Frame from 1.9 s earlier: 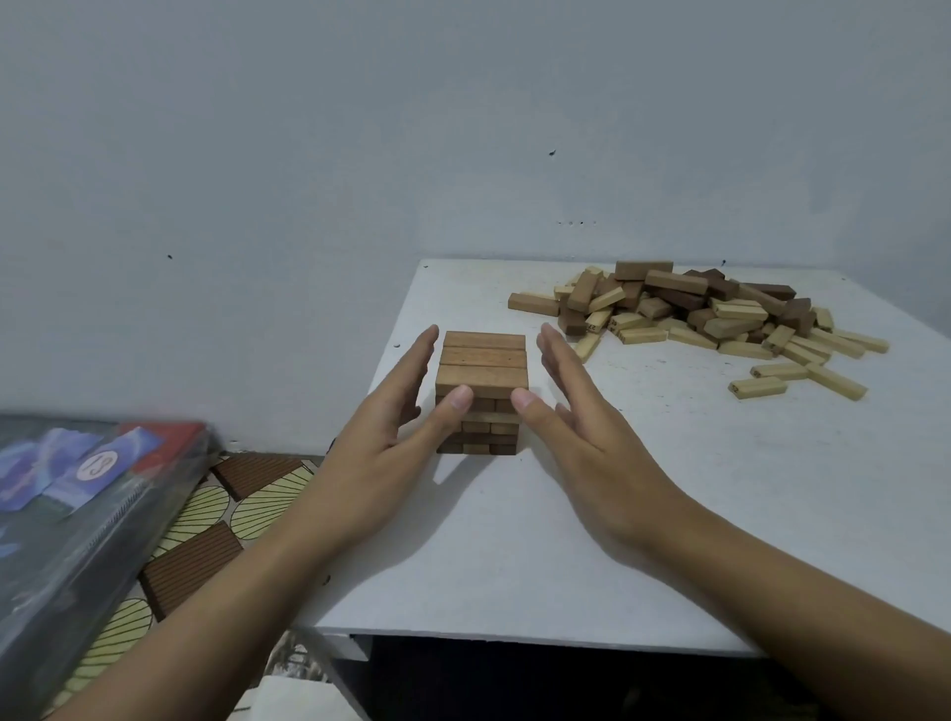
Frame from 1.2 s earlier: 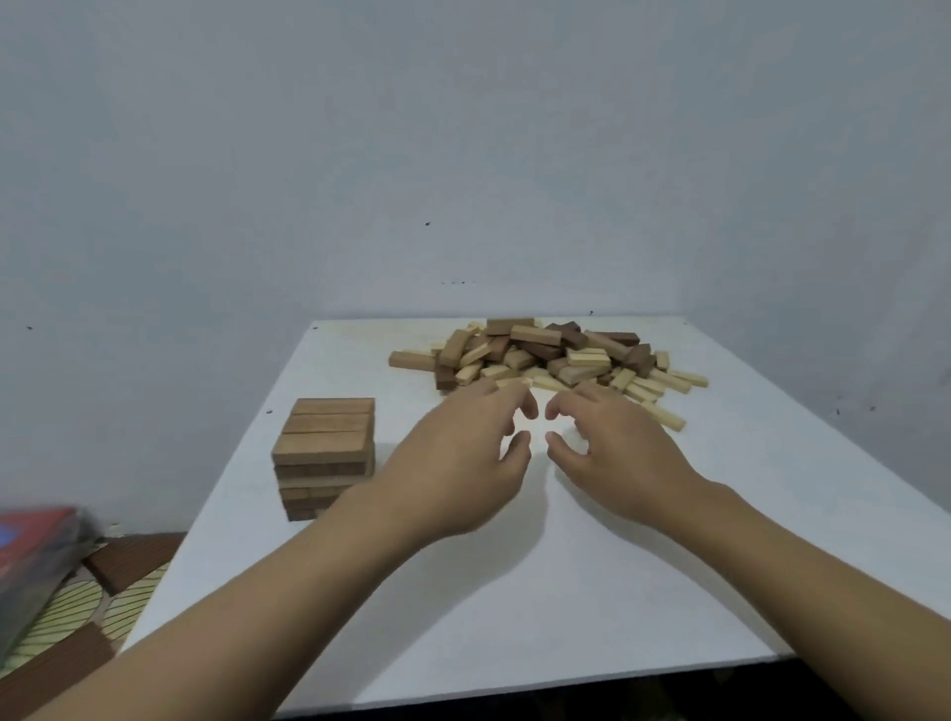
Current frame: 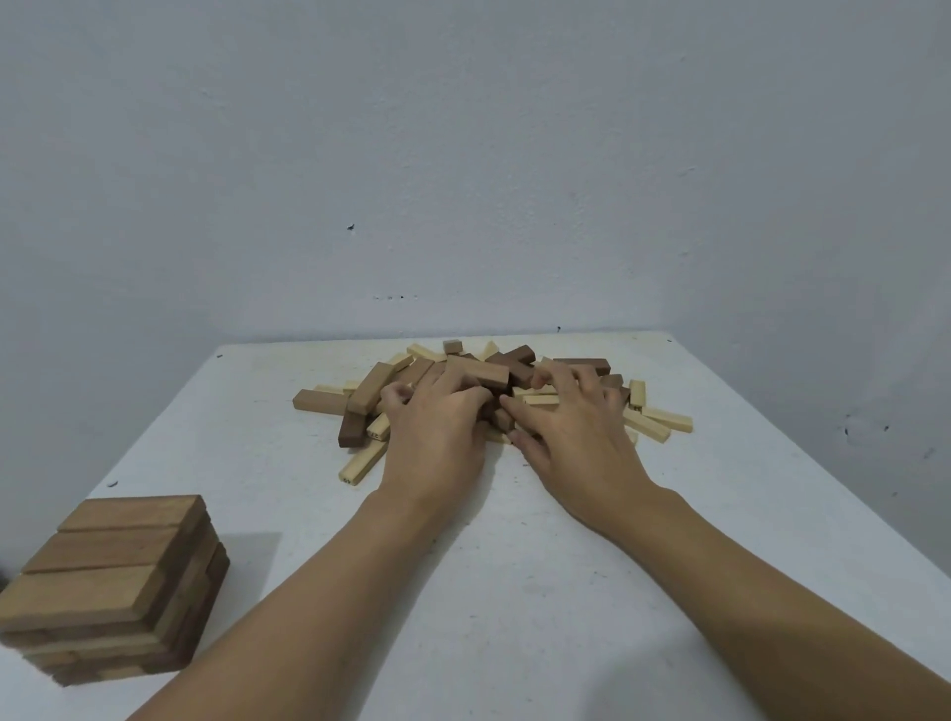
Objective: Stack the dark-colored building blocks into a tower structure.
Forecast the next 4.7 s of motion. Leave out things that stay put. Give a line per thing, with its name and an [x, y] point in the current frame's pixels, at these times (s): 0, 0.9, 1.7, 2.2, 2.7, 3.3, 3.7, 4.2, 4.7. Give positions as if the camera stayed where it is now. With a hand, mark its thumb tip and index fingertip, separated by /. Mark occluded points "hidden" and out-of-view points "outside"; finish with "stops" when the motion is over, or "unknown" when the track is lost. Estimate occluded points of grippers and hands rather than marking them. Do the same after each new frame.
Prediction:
dark brown wooden block: hidden [440, 461] [402, 580] [387, 586] [395, 596] [388, 605] [384, 603] [372, 621] [149, 612]
tan wooden block: [484, 373] [483, 420] [434, 561] [421, 592] [429, 596] [424, 600] [418, 602] [411, 609] [249, 580]
grayish tan wooden block: hidden [507, 446] [466, 602] [465, 613] [463, 592] [455, 601] [449, 603] [447, 603] [310, 580]
left hand: [477, 416]/[497, 422] [423, 408]/[427, 445] [406, 583]/[424, 552] [417, 636]/[410, 550] [422, 664]/[415, 526] [414, 691]/[408, 515] [416, 677]/[413, 531] [417, 687]/[390, 525] outside/[200, 468]
right hand: [518, 427]/[510, 408] [494, 408]/[484, 421] [438, 529]/[427, 526] [429, 569]/[422, 525] [454, 648]/[414, 522] [463, 648]/[420, 510] [442, 658]/[411, 521] [430, 666]/[411, 544] [280, 700]/[248, 550]

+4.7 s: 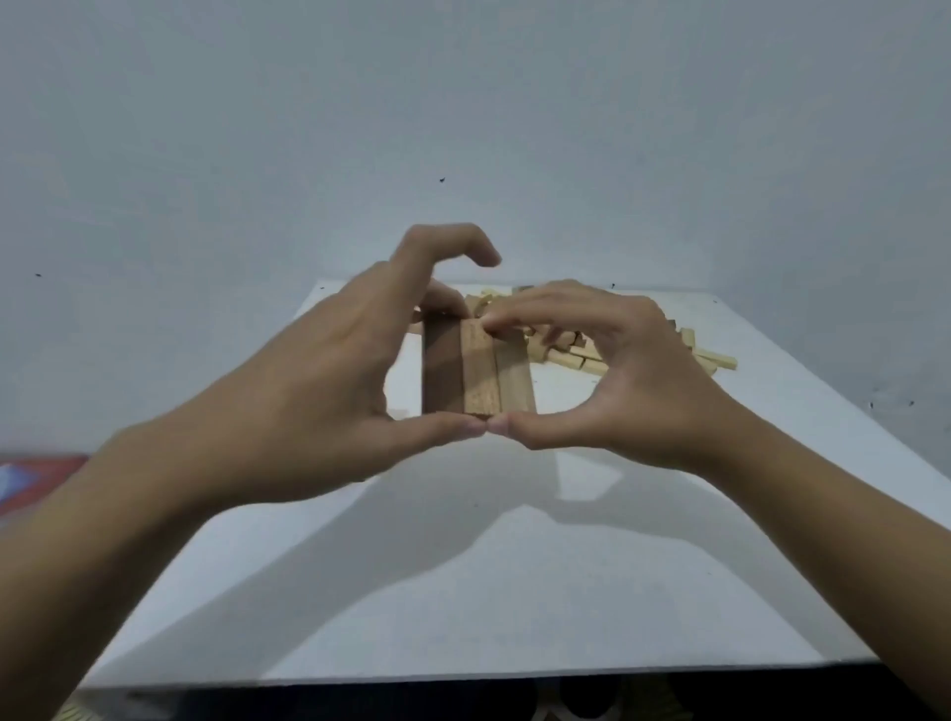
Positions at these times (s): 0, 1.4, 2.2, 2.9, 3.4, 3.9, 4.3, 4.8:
dark brown wooden block: [443, 364] [285, 376] stops
tan wooden block: [480, 367] [317, 377] stops
grayish tan wooden block: [516, 372] [348, 377] stops
medium brown wooden block: [465, 313] [465, 313] [465, 313] [465, 313] [465, 313] [466, 312] [477, 298] [520, 394]
reddish tan wooden block: [551, 329] [551, 329] [551, 329] [551, 329] [553, 328] [541, 329] [559, 320] [560, 400]
left hand: [503, 430]/[498, 269] [285, 418]/[298, 302] [302, 374]/[318, 294] [513, 334]/[532, 296] [461, 348]/[450, 307] [466, 330]/[447, 305] [474, 307]/[465, 287] [540, 385]/[544, 381]
right hand: [492, 445]/[479, 349] [333, 409]/[331, 346] [318, 373]/[330, 325] [586, 370]/[592, 366] [552, 338]/[553, 331] [539, 328]/[528, 320] [561, 316]/[552, 305] [553, 390]/[556, 396]

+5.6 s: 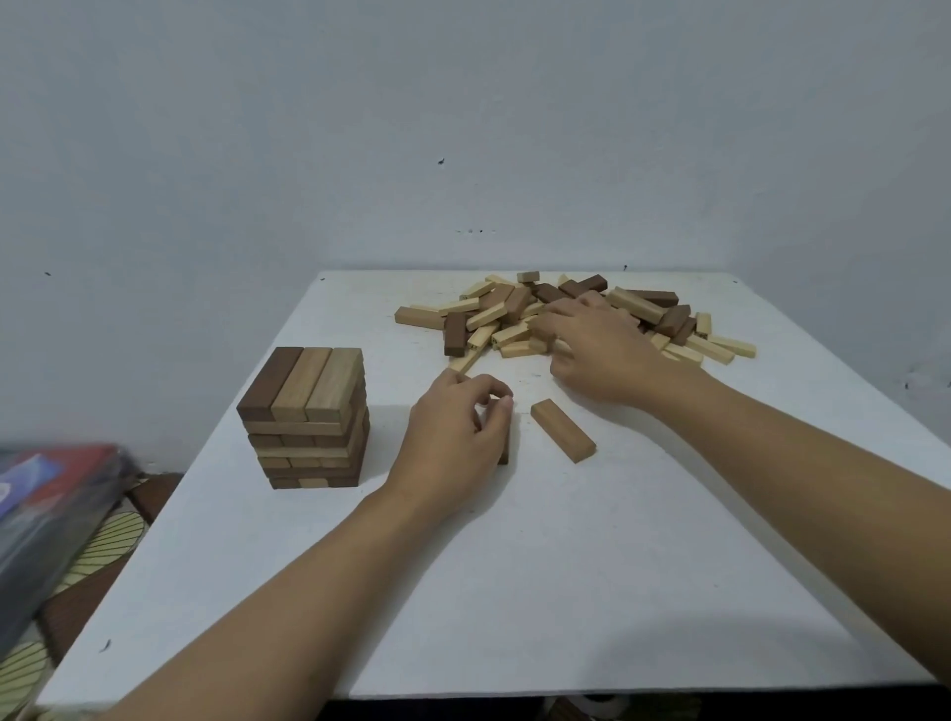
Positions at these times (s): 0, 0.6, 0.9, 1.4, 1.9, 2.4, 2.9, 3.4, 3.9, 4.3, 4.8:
medium brown wooden block: [502, 439] [507, 432] [524, 435] [534, 427] [529, 431] [530, 441] [530, 441] [530, 442] [526, 443] [525, 443] [548, 452]
grayish brown wooden block: [541, 336] [566, 364] [598, 425] [590, 426] [581, 430] [578, 438] [581, 443] [579, 443] [578, 443] [577, 440] [548, 411]
left hand: [503, 391]/[514, 397] [473, 402]/[512, 387] [517, 419]/[532, 392] [560, 449]/[543, 396] [563, 469]/[545, 389] [558, 478]/[544, 399] [555, 453]/[539, 389] [556, 433]/[530, 410] [502, 406]/[518, 399] [521, 441]/[540, 382] [545, 459]/[534, 369]
right hand: [563, 351]/[535, 339] [545, 344]/[557, 333] [563, 388]/[576, 394] [610, 450]/[579, 403] [574, 470]/[556, 396] [563, 476]/[548, 407] [578, 432]/[558, 385] [593, 441]/[562, 402] [598, 444]/[561, 401] [592, 437]/[574, 403] [598, 415]/[564, 394]

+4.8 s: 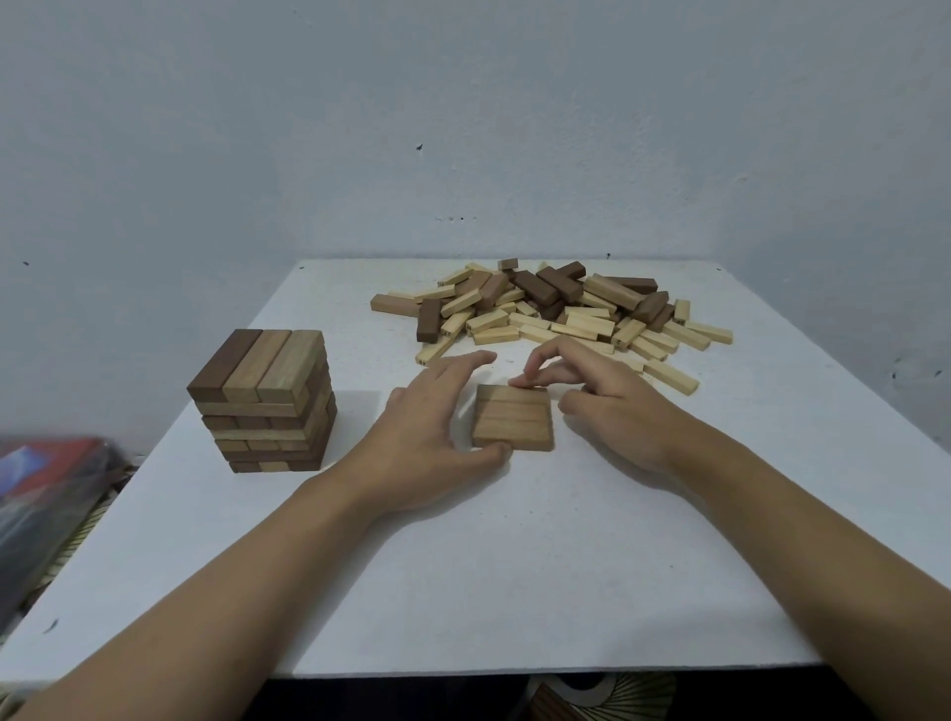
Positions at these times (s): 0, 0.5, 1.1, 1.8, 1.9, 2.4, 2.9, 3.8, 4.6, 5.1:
medium brown wooden block: [513, 436] [512, 433] [517, 395] [259, 321] [235, 336] [232, 364] stops
reddish tan wooden block: [513, 412] [507, 411] [511, 375] [263, 293] [239, 309] [236, 335] [241, 339] [251, 340] stops
grayish brown wooden block: [513, 394] [504, 395] [505, 358] [267, 275] [245, 290] [248, 316] [254, 321] [266, 322] stops
left hand: [508, 442]/[501, 353] [512, 448]/[500, 372] [514, 411]/[504, 354] [230, 337]/[252, 238] [215, 347]/[234, 261] [213, 377]/[237, 289] [208, 386]/[240, 280] [187, 401]/[206, 298] [229, 421]/[243, 341] [204, 400]/[243, 343]
right hand: [565, 399]/[530, 377] [538, 446]/[525, 380] [547, 402]/[537, 363] [295, 342]/[315, 295] [279, 361]/[294, 312] [267, 382]/[276, 319] [264, 388]/[283, 311] [298, 355]/[331, 306] [261, 376]/[323, 312] [262, 378]/[318, 312]

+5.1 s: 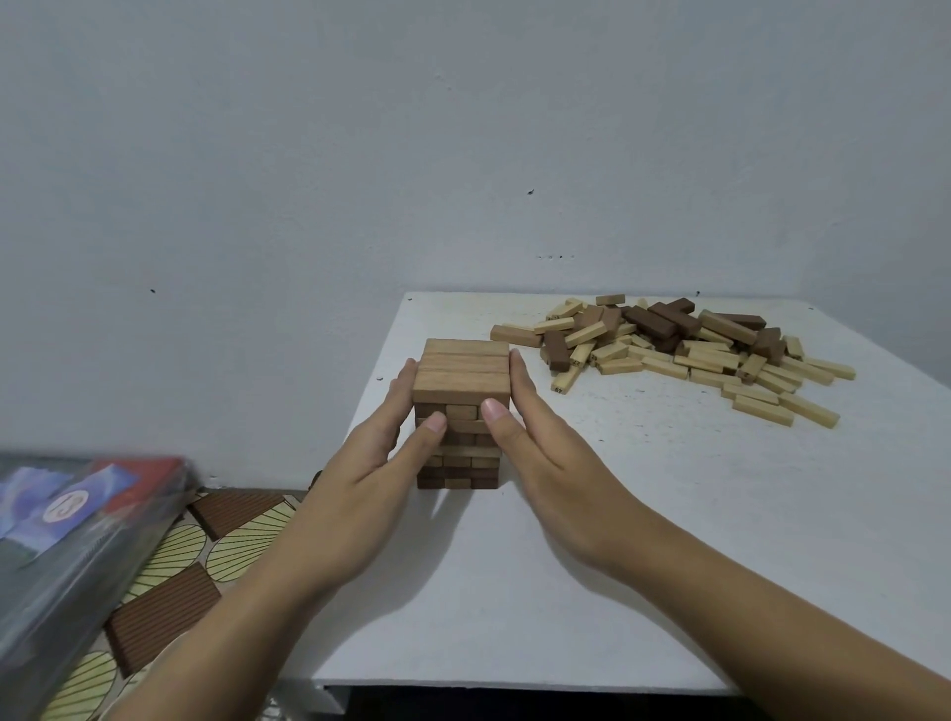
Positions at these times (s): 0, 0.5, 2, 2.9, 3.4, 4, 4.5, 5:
dark brown wooden block: [557, 351] hidden [560, 344] [644, 414] [641, 452] [649, 442] [658, 443] [659, 444]
dark brown wooden block: hidden hidden [647, 319] [688, 403] [667, 432] [672, 433] [679, 440] [683, 440]
dark brown wooden block: hidden hidden hidden [725, 394] [699, 439] stops
left hand: [440, 415]/[437, 365] [456, 336]/[464, 284] [566, 364]/[553, 330] [652, 367]/[640, 372] [639, 408]/[638, 400] [691, 473]/[652, 389] [700, 478]/[672, 399] [698, 475]/[669, 399]
right hand: [488, 397]/[508, 339] [537, 335]/[530, 305] [662, 324]/[662, 320] [703, 420]/[706, 407] [699, 415]/[677, 408] [710, 471]/[652, 397] [702, 471]/[659, 400] [700, 474]/[658, 405]

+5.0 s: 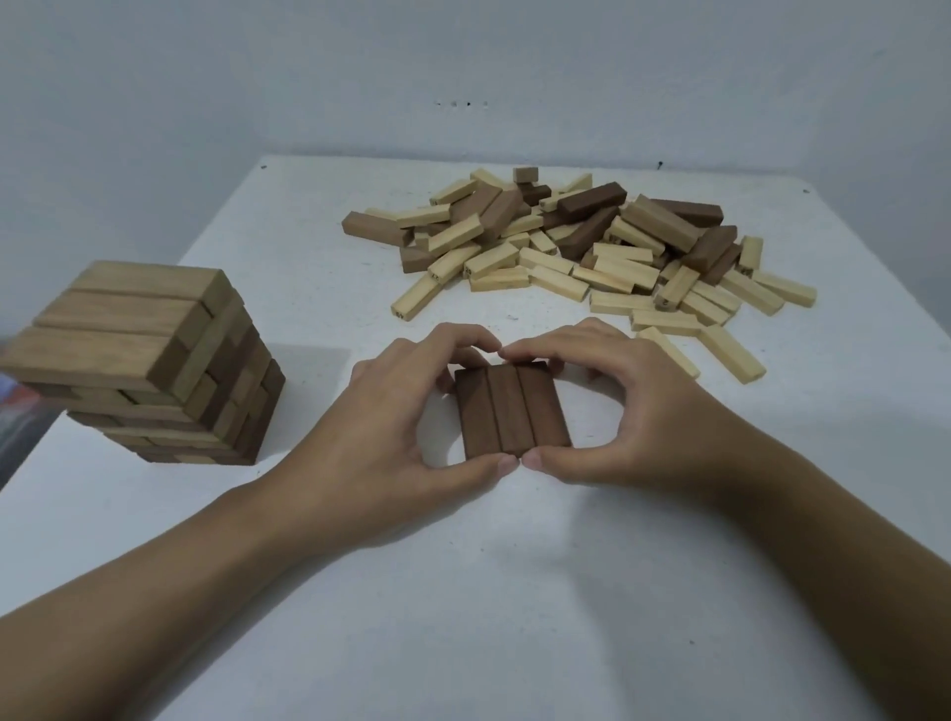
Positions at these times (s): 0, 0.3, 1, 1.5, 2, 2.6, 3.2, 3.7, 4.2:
dark brown wooden block: [477, 413] [476, 415] [448, 405] [1, 170] outside [7, 310] [25, 302] stops
dark brown wooden block: [511, 409] [510, 412] [493, 389] [141, 190] [33, 257] [53, 311] [88, 304] stops
dark brown wooden block: [544, 406] [542, 407] [537, 378] [266, 219] [102, 258] [103, 311] [146, 304] stops
left hand: [513, 463]/[503, 351] [511, 469]/[494, 365] [488, 446]/[499, 316] [87, 321]/outside outside/[28, 127] [9, 393]/[45, 170] [19, 370]/[54, 185] [25, 396]/[53, 188] [47, 386]/[70, 199]
right hand: [528, 454]/[501, 352] [526, 460]/[505, 353] [512, 424]/[513, 319] [192, 292]/[206, 154] [10, 345]/[44, 224] [20, 409]/[54, 234] [87, 389]/[80, 246] [53, 419]/[103, 212] [56, 392]/[119, 230]

